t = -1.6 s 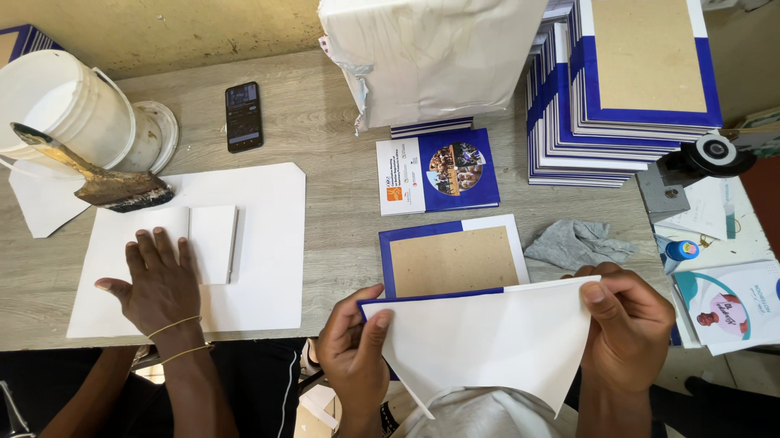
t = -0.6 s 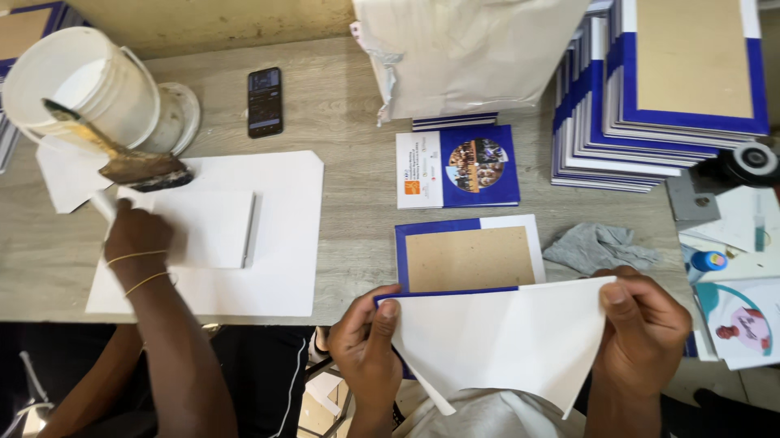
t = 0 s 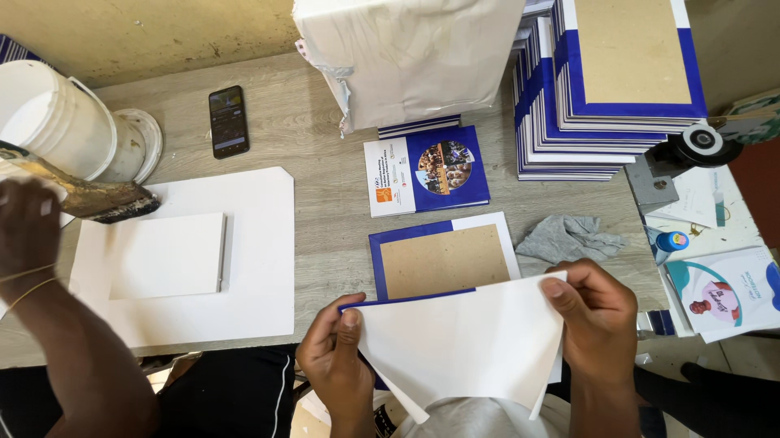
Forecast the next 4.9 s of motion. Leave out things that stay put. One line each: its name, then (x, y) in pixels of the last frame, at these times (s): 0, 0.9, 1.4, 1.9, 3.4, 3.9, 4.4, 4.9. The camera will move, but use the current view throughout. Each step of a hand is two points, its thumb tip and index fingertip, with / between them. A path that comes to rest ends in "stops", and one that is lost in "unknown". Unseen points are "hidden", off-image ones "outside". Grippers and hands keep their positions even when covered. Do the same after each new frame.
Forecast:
blue-edged cover board with white lining: (457, 341) (447, 250) (455, 251) (448, 265) (457, 257) (447, 252) (437, 261) (442, 262)
grey cloth rag: (567, 238) (567, 238) (567, 238) (568, 238) (351, 244) (354, 287) (450, 204) (578, 286)
left hand: (351, 310)/(359, 300) (376, 289)/(376, 260) (380, 296)/(379, 264) (367, 296)/(354, 272) (486, 317)/(476, 296) (484, 318)/(474, 274) (491, 313)/(481, 281) (422, 291)/(400, 254)
right hand: (549, 282)/(552, 292) (543, 282)/(518, 273) (545, 304)/(527, 277) (567, 248)/(581, 248) (376, 248)/(388, 247) (364, 291)/(385, 290) (467, 207)/(489, 228) (588, 288)/(607, 309)

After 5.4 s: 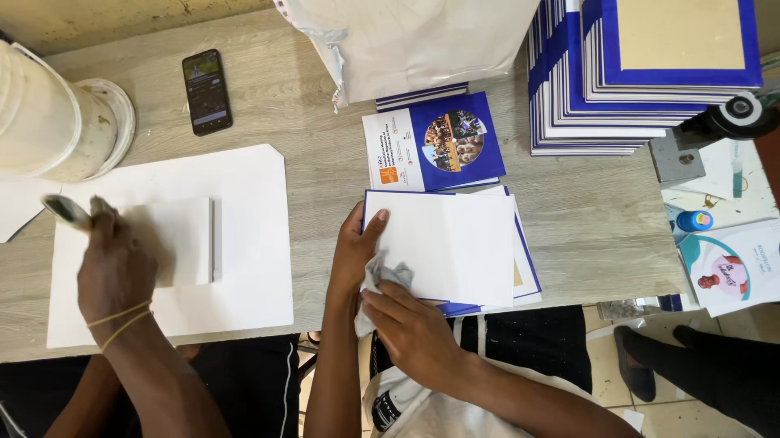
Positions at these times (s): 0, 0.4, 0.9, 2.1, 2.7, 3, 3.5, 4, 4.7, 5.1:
blue-edged cover board with white lining: (441, 248) (438, 247) (440, 246) (441, 254) (453, 271) (466, 276) (458, 274) (484, 250) (437, 144) (435, 146)
grey cloth rag: (381, 286) (441, 255) (461, 277) (588, 227) (612, 238) stops
white paper sheet: hidden hidden hidden hidden hidden hidden hidden outside outside (276, 145)
left hand: (385, 209)/(391, 198) (384, 211)/(390, 205) (380, 208)/(387, 201) (363, 221)/(385, 209) (368, 255)/(395, 240) (374, 262)/(400, 263) (339, 256)/(365, 280) (418, 309)/(431, 320) (384, 170)/(364, 167) (302, 134)/(294, 131)
right hand: (377, 318)/(366, 304) (454, 296)/(440, 275) (474, 313)/(460, 303) (570, 226)/(611, 188) (534, 215)/(529, 209) (577, 208)/(552, 208) (541, 235)/(520, 228) (567, 250)/(572, 233) (489, 150)/(508, 133) (496, 163)/(512, 142)

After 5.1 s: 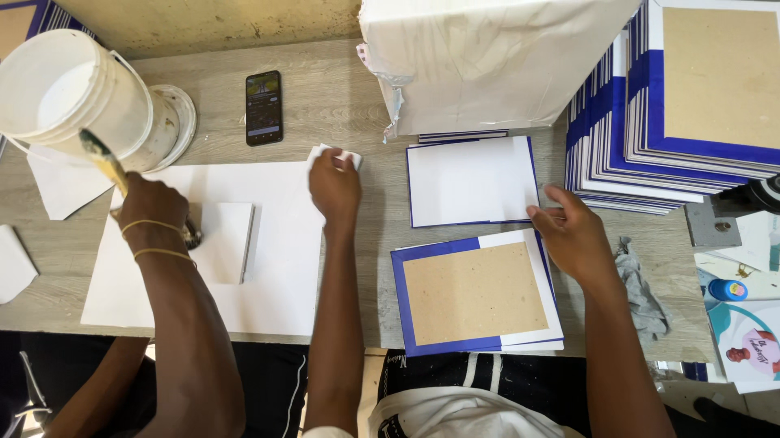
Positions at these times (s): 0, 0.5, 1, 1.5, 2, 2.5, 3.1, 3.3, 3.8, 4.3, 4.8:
white paper sheet: (331, 170) (338, 182) (341, 197) (424, 313) (458, 406) (499, 340) (503, 350) (496, 344) (492, 342) (488, 341) (475, 322)
left hand: (347, 159)/(341, 155) (312, 157)/(320, 152) (312, 162)/(327, 159) (387, 300)/(391, 302) (445, 359)/(443, 360) (397, 280)/(399, 279) (446, 289)/(429, 267) (417, 284)/(405, 262) (401, 268)/(399, 273) (395, 296)/(398, 302) (401, 292)/(399, 290)
right hand: (533, 210)/(549, 192) (585, 265)/(578, 252) (590, 280)/(580, 267) (489, 307)/(481, 290) (483, 378)/(482, 380) (554, 272)/(547, 270) (541, 274)/(539, 270) (544, 278)/(541, 275) (556, 274)/(555, 268) (557, 280)/(553, 279) (539, 264)/(540, 259)

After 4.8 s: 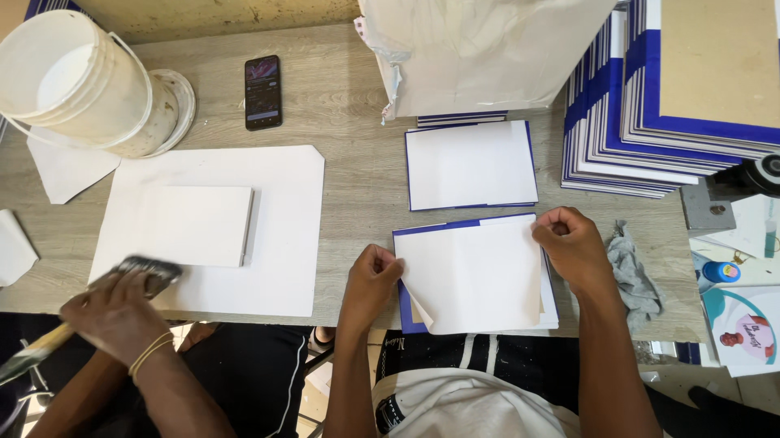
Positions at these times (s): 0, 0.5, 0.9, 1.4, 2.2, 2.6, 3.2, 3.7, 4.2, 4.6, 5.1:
blue and white cover board: (472, 273) (466, 275) (481, 284) (496, 296) (522, 380) (520, 396) (632, 386) (481, 423) (505, 334) (519, 288) (512, 263)
white paper sheet: (469, 277) (470, 278) (472, 279) (468, 290) (496, 320) (499, 327) (487, 337) (497, 313) (481, 263) (483, 244) (473, 263)
left hand: (399, 265)/(398, 264) (403, 255)/(395, 238) (407, 254)/(387, 230) (393, 259)/(388, 242) (402, 289)/(405, 276) (386, 285)/(400, 276) (371, 286)/(384, 279) (391, 294)/(397, 285) (400, 268)/(393, 239) (398, 276)/(412, 260) (402, 288)/(399, 254)
right hand: (536, 238)/(537, 234) (526, 232)/(539, 213) (533, 243)/(556, 208) (558, 250)/(556, 242) (603, 264)/(596, 261) (619, 275)/(614, 280) (615, 294)/(597, 280) (594, 271)/(580, 256) (577, 289)/(553, 304) (567, 292)/(568, 327) (607, 290)/(609, 267)

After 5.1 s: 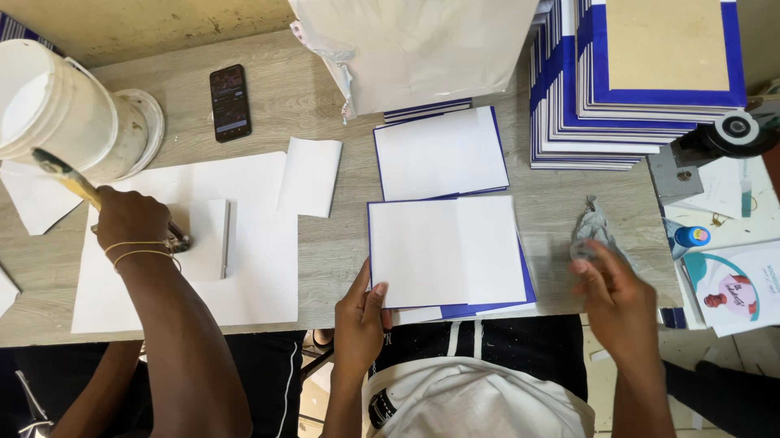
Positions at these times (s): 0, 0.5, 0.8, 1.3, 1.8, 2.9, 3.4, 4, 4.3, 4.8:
grey cloth rag: (592, 237) (523, 299) (501, 214) (497, 246) (332, 201) (337, 278) (428, 273) (454, 255) (393, 226) (499, 290)
blue and white cover board: (447, 252) (448, 257) (451, 255) (444, 252) (445, 259) (437, 264) (441, 257) stops
left hand: (379, 284)/(374, 251) (514, 316)/(480, 245) (520, 311)/(481, 246) (513, 314)/(498, 263) (510, 306)/(503, 285) (426, 286)/(418, 241) (335, 249)/(376, 230) stops
right hand: (581, 265)/(582, 242) (516, 283)/(526, 282) (507, 189)/(521, 201) (540, 240)/(544, 244) (386, 230)/(381, 222) (485, 283)/(479, 262) (468, 318)/(466, 311) (481, 291)/(483, 286) (430, 256)/(432, 246) (512, 321)/(516, 313)

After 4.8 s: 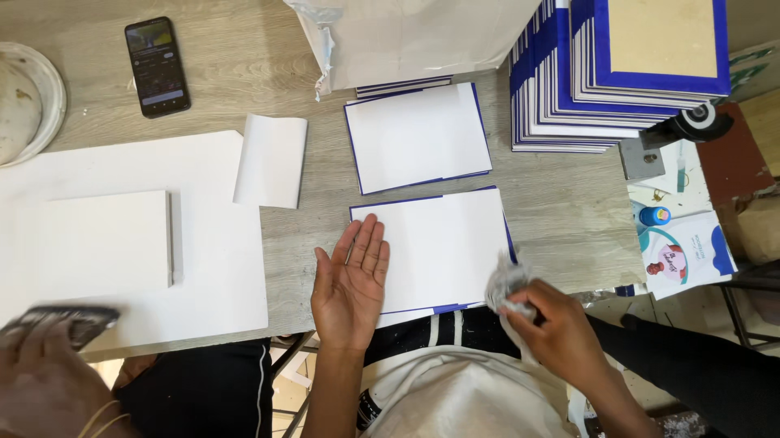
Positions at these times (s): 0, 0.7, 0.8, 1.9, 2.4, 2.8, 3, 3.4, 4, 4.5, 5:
grey cloth rag: (508, 290) (501, 207) (516, 229) (602, 254) stops
blue and white cover board: (433, 251) (436, 252) (432, 251) (440, 146) (415, 137) stops
white paper sheet: (271, 161) (271, 161) (271, 161) (271, 161) (276, 156) (294, 189) (384, 304) (430, 325) (430, 261) (430, 262) (431, 273)
left hand: (316, 248)/(356, 222) (321, 246)/(358, 223) (307, 258)/(340, 225) (330, 160)/(327, 149) (245, 125)/(237, 124) (268, 164)/(266, 164) (367, 257)/(364, 253) (368, 297)/(362, 298) (354, 242)/(351, 243) (367, 244)/(339, 225) (354, 251)/(348, 239)
right hand: (500, 309)/(503, 301) (491, 190)/(501, 200) (494, 239)/(501, 244) (521, 149)/(535, 133) (495, 177)/(501, 159) (501, 205)/(503, 185) (437, 251)/(439, 233) (500, 302)/(498, 296) (493, 208)/(496, 204) (489, 216)/(497, 187) (514, 216)/(509, 203)

